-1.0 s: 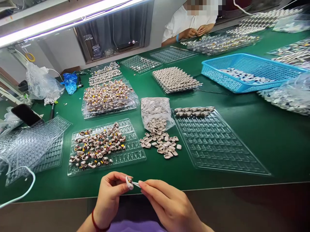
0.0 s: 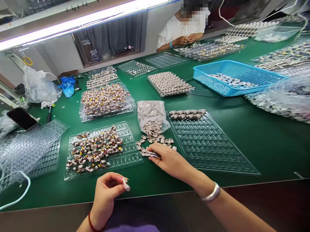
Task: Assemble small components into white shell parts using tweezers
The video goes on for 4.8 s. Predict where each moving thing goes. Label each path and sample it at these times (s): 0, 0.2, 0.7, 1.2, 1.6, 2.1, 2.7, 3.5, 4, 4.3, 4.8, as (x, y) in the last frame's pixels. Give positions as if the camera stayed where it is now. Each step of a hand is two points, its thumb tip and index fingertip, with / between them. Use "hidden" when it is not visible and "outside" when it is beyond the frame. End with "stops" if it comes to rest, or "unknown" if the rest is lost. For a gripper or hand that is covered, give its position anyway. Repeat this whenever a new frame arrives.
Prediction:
white-tipped tweezers: (153, 154) (153, 154) (154, 166) (157, 182) (155, 185) (153, 186) (154, 192) (154, 192) (156, 191) (157, 191) (161, 196)
white clip-shaped earbud body: (126, 184) (127, 184) (127, 183) (129, 189) (131, 190) (134, 185) (134, 186) (136, 189) (136, 191) (136, 193) (133, 187)
small white shell cap: hidden hidden hidden (136, 184) (135, 189) (136, 187) (132, 189) (134, 193) (134, 194) (135, 197) (135, 188)
left hand: (130, 187)/(122, 184) (130, 186)/(123, 184) (130, 186)/(123, 182) (132, 192)/(125, 186) (135, 194)/(128, 187) (134, 193)/(130, 185) (134, 194)/(129, 188) (135, 198)/(132, 194) (135, 199)/(132, 195) (137, 199)/(133, 199) (132, 190)/(128, 179)
right hand: (152, 155)/(148, 155) (151, 157)/(147, 155) (149, 160)/(142, 159) (137, 185)/(135, 182) (136, 187)/(134, 189) (137, 185)/(134, 187) (136, 188)/(134, 192) (137, 192)/(136, 198) (136, 194)/(136, 200) (136, 198)/(141, 203) (137, 189)/(136, 188)

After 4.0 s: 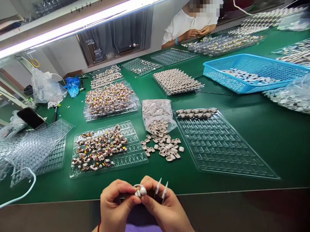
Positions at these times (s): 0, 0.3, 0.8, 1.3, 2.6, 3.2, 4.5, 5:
white-tipped tweezers: (161, 191) (163, 192) (167, 196) (166, 211) (157, 220) (158, 220) (165, 225) (171, 220)
white clip-shaped earbud body: (140, 190) (141, 193) (137, 186) (135, 191) (142, 202) (142, 205) (151, 225) (146, 210)
left hand: (139, 198)/(136, 194) (141, 199)/(138, 198) (136, 189)/(132, 179) (138, 193)/(132, 184) (142, 203)/(140, 202) (142, 206)/(138, 204) (150, 222)/(154, 230) (148, 219)/(149, 219)
right hand: (140, 193)/(140, 199) (140, 198)/(146, 203) (142, 189)/(140, 187) (143, 195)/(139, 187) (147, 202)/(140, 202) (145, 204)/(141, 207) (150, 225)/outside (148, 206)/(146, 211)

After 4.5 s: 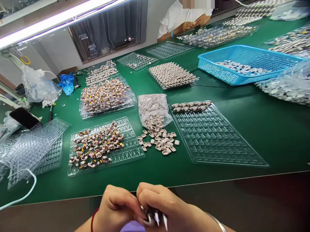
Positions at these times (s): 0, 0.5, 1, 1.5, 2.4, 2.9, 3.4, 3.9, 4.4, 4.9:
white-tipped tweezers: (160, 217) (165, 212) (174, 201) (172, 208) (162, 197) (160, 186) (159, 189) (149, 191) (143, 180) (141, 184)
white clip-shaped earbud body: (147, 218) (142, 204) (138, 197) (133, 184) (134, 178) (136, 182) (135, 185) (131, 182) stops
small white shell cap: hidden hidden (140, 196) (137, 188) (149, 167) stops
left hand: (146, 215)/(149, 223) (144, 212)/(145, 212) (140, 205)/(135, 199) (136, 194)/(132, 183) (133, 182)/(129, 177) (138, 190)/(134, 182) (136, 188)/(135, 184) (133, 185)/(130, 181) stops
right hand: (146, 218)/(153, 225) (144, 200)/(142, 206) (144, 198)/(145, 202) (147, 190)/(137, 189) (143, 187)/(140, 184) (139, 184)/(141, 189) (141, 188)/(138, 186) (148, 193)/(136, 176) (149, 185)/(135, 172) (146, 187)/(134, 180)

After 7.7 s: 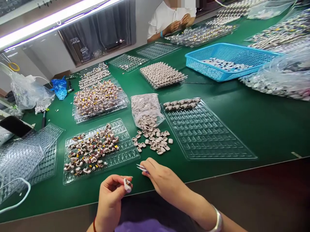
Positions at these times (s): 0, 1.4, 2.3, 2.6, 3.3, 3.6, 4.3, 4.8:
white-tipped tweezers: (143, 169) (154, 187) (156, 187) (155, 187) (155, 185) (155, 189) (152, 186) (151, 185)
white clip-shaped earbud body: (127, 186) (132, 192) (133, 191) (134, 188) (135, 186) stops
small white shell cap: hidden hidden (137, 188) (137, 188) (131, 187) stops
left hand: (130, 187)/(125, 184) (135, 193)/(130, 192) (135, 192)/(131, 189) (135, 193)/(132, 185) (134, 191)/(129, 184) (134, 191)/(131, 184) (136, 193)/(131, 186) (136, 193)/(133, 188)
right hand: (148, 169)/(142, 173) (136, 188)/(137, 191) (139, 189)/(137, 190) (139, 188)/(137, 189) (139, 186)/(137, 188) (140, 185)/(137, 188) (136, 188)/(135, 191) (136, 189)/(135, 191)

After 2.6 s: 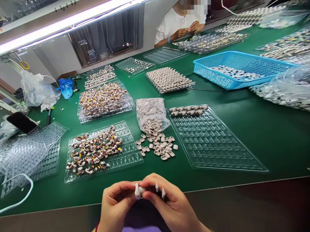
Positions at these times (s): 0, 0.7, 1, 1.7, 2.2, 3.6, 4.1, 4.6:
white-tipped tweezers: (160, 191) (159, 190) (159, 193) (156, 190) (156, 190) (160, 196) (164, 209) (161, 206)
small white shell cap: (141, 191) (135, 190) (135, 190) (135, 191) (136, 192) (136, 196) (137, 191) (140, 192)
left hand: (139, 196)/(136, 188) (137, 194)/(133, 186) (138, 194)/(134, 187) (140, 196)/(134, 189) (140, 196)/(136, 191) (140, 200)/(136, 198) (136, 195)/(130, 184) (135, 196)/(135, 187)
right hand: (143, 191)/(141, 192) (143, 189)/(140, 192) (144, 189)/(141, 191) (140, 191)/(139, 194) (140, 192)/(139, 194) (138, 198)/(141, 202) (143, 194)/(140, 191) (142, 196)/(134, 186)

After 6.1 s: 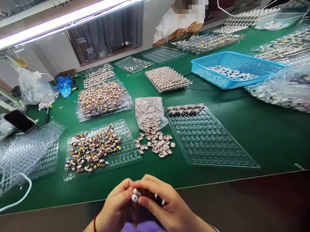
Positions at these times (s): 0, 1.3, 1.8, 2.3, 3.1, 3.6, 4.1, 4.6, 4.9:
white-tipped tweezers: (159, 200) (125, 134) (130, 143) (150, 157) (161, 186) (155, 188) (157, 195) (161, 201) (163, 209)
white clip-shaped earbud body: (136, 195) (200, 113) stops
small white shell cap: (138, 192) (200, 113) stops
white clip-shaped earbud body: hidden hidden (121, 145) (127, 156) (128, 182) (129, 184) (131, 184) (132, 190) (132, 192)
left hand: (134, 187)/(136, 195) (116, 162)/(118, 162) (112, 162)/(113, 157) (125, 169)/(122, 158) (130, 183)/(128, 179) (133, 188)/(128, 185) (135, 189)/(132, 184) (133, 192)/(137, 189) (131, 191)/(136, 192)
right hand: (141, 197)/(131, 191) (133, 131)/(126, 132) (127, 145)/(121, 144) (130, 159)/(130, 158) (142, 185)/(133, 178) (135, 186)/(130, 186) (137, 187)/(133, 187) (138, 191)/(132, 191) (140, 193)/(131, 192)

